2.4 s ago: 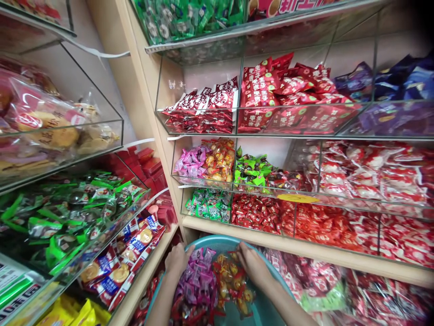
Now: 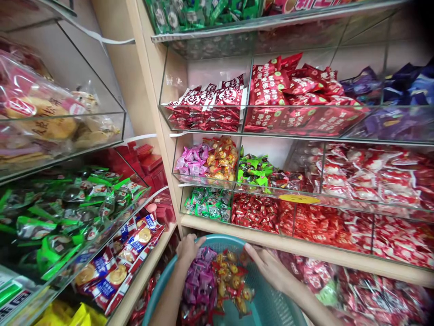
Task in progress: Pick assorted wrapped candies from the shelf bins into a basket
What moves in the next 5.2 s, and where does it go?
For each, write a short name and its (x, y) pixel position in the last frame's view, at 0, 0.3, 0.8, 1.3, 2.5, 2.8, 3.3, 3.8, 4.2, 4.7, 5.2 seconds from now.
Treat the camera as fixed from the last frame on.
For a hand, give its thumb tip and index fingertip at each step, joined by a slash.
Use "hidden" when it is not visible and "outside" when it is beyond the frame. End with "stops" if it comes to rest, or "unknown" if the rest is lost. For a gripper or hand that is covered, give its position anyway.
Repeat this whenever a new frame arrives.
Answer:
teal plastic basket: (225, 292) (225, 290) (222, 278) (222, 270) (224, 294) (223, 293) (216, 275) (224, 270) (226, 288) (227, 293) (221, 282)
second handful of gold candies: hidden hidden hidden (211, 159) (234, 253) (231, 256) hidden hidden hidden hidden hidden
third handful of gold candies: hidden hidden hidden hidden hidden hidden hidden (216, 159) (212, 163) (238, 247) (230, 255)
right hand: (248, 247)/(249, 264) (245, 250)/(255, 271) (231, 237)/(234, 243) (207, 158)/(207, 152) (234, 257)/(233, 248) (234, 260)/(228, 249) (223, 242)/(216, 231) (216, 152)/(216, 153) (214, 166)/(214, 166) (238, 249)/(234, 242) (231, 252)/(230, 251)

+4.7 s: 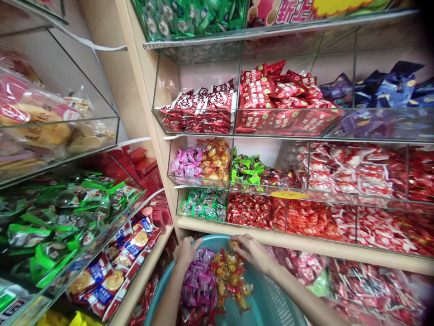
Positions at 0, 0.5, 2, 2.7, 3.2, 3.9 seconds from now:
teal plastic basket: (225, 292) (219, 281) (225, 286) (226, 293) (222, 282) (225, 270)
third handful of gold candies: (235, 245) (227, 254) hidden hidden hidden hidden
fourth handful of gold candies: hidden hidden (216, 160) (252, 274) hidden hidden
right hand: (234, 247)/(231, 240) (228, 251)/(228, 250) (220, 158)/(218, 158) (262, 271)/(256, 275) (251, 267)/(241, 261) (214, 177)/(212, 177)

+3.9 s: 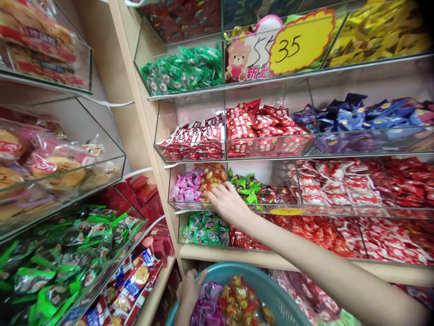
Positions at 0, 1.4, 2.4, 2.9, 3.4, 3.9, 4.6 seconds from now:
teal plastic basket: (236, 308) outside outside (237, 314) (237, 309) (237, 309) (235, 303)
fifth handful of gold candies: (210, 192) (254, 292) hidden hidden hidden hidden hidden
right hand: (213, 201)/(211, 201) (260, 292)/(254, 290) (269, 308)/(267, 308) (271, 304)/(266, 307) (263, 314)/(259, 312) (261, 314)/(258, 317) (223, 244)/(221, 245)

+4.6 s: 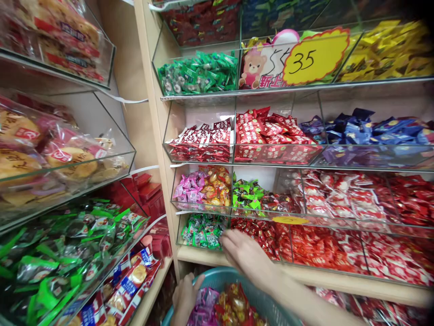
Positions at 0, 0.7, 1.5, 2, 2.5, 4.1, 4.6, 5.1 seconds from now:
teal plastic basket: (231, 310) (231, 294) (232, 309) outside outside hidden hidden (231, 294)
gold candy with red ends: hidden hidden (210, 184) (218, 222) (260, 296) hidden hidden hidden
right hand: (225, 247)/(223, 248) (211, 181)/(208, 179) (212, 179)/(212, 180) (229, 216)/(227, 220) (269, 288)/(265, 290) unknown

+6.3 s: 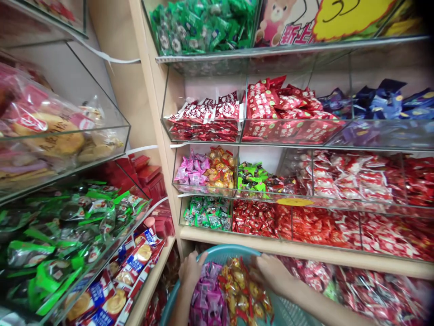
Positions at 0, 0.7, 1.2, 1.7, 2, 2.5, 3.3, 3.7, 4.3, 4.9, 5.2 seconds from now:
teal plastic basket: (239, 299) (235, 284) (236, 287) (243, 312) (243, 310) (241, 307) (240, 292) (242, 297) (245, 310) (240, 318) (239, 319)
gold candy with red ends: hidden (210, 175) (212, 173) (240, 234) (258, 270) (252, 264) hidden hidden hidden hidden hidden
gold candy with red ends: hidden hidden hidden hidden hidden hidden (212, 173) (212, 173) (224, 201) (248, 286) (246, 284)
right hand: (255, 270)/(253, 266) (216, 176)/(214, 176) (217, 173)/(217, 173) (248, 233)/(249, 239) (269, 272)/(264, 275) (256, 258)/(254, 257) (213, 179)/(220, 171) (212, 185)/(216, 175) (222, 205)/(222, 204) (249, 289)/(248, 293) (248, 289)/(248, 285)

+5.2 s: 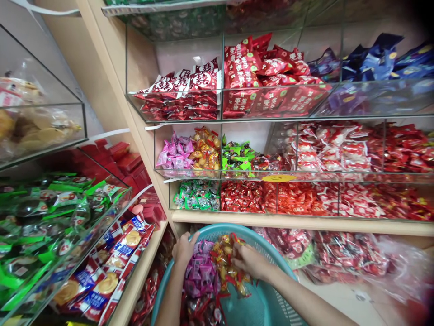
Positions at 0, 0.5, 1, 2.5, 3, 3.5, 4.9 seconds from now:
teal plastic basket: (228, 284) (229, 285) (230, 287) (231, 268) (231, 266) (230, 283) (230, 264)
gold candy with red ends: hidden hidden hidden (191, 159) (193, 159) (246, 241) hidden
right hand: (235, 260)/(236, 257) (229, 262)/(229, 259) (237, 268)/(234, 266) (190, 166)/(194, 159) (191, 159)/(197, 156) (250, 242)/(251, 245) (203, 161)/(204, 161)

